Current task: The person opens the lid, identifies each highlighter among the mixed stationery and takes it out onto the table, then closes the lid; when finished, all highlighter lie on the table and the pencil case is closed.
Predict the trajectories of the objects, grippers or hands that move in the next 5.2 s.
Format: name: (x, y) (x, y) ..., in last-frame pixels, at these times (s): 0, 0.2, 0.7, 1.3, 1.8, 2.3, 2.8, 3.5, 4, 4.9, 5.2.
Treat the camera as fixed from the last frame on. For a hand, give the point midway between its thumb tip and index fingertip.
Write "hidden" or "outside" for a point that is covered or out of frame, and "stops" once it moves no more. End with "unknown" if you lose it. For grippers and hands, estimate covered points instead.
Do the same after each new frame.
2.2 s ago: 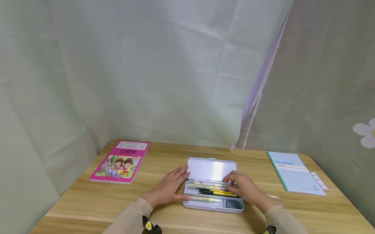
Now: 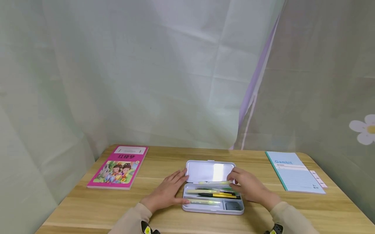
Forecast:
white and pale yellow highlighter: (215, 183) (219, 182) (228, 184) (241, 188) (250, 193) (260, 201) (266, 206) stops
right hand: (223, 185) (227, 184) (237, 186) (251, 191) (260, 198) (270, 206) (277, 212) (276, 213) (276, 214) (277, 211) (278, 203)

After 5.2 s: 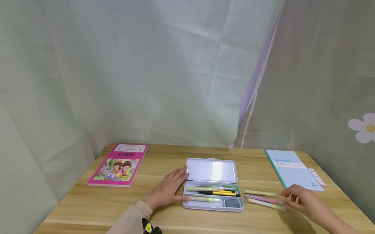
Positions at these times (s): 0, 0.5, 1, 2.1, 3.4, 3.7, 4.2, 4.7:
right hand: (278, 200) (272, 186) (257, 178) (227, 181) (210, 191) (211, 191) (212, 189) (217, 187)

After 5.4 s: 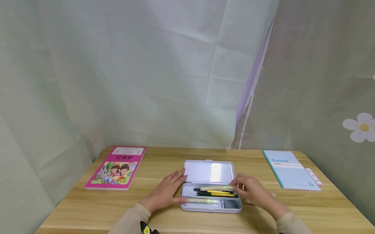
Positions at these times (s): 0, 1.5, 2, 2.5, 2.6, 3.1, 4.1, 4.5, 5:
pale yellow highlighter: (217, 188) (241, 192) (248, 197) (257, 200) (259, 202) (264, 206) (264, 209) stops
right hand: (226, 190) (251, 195) (259, 199) (268, 204) (271, 205) (278, 210) (277, 216) stops

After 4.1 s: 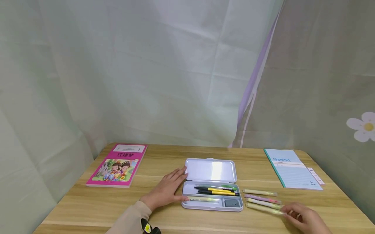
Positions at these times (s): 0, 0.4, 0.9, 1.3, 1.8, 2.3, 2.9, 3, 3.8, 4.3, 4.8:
pale yellow highlighter: (266, 209) (266, 209) (265, 210) (265, 211) (270, 216) stops
right hand: (278, 216) (277, 217) (277, 218) (277, 216) (275, 207) (265, 196) (247, 189) (245, 189) (222, 196) (213, 200) (210, 201)

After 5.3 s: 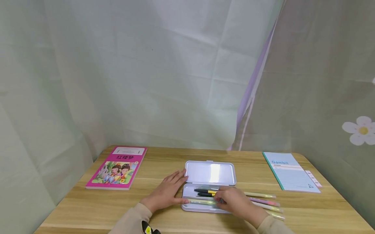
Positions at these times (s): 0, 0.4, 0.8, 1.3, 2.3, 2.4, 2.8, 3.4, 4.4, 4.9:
pale yellow highlighter: (203, 202) (203, 203) (203, 203) (202, 204) (206, 202) (207, 201) (209, 200) (218, 198) (236, 199) (245, 203)
right hand: (210, 204) (209, 206) (209, 207) (210, 207) (212, 201) (212, 201) (215, 200) (226, 197) (246, 199) (256, 204)

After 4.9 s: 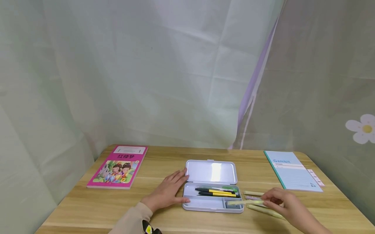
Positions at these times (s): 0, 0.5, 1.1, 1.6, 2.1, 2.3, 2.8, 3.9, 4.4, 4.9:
pale yellow highlighter: (246, 203) (255, 209) (261, 214) (265, 219) stops
right hand: (257, 203) (265, 210) (273, 216) (277, 220) (278, 224) (278, 225) (276, 226) (279, 225) (276, 214) (264, 198)

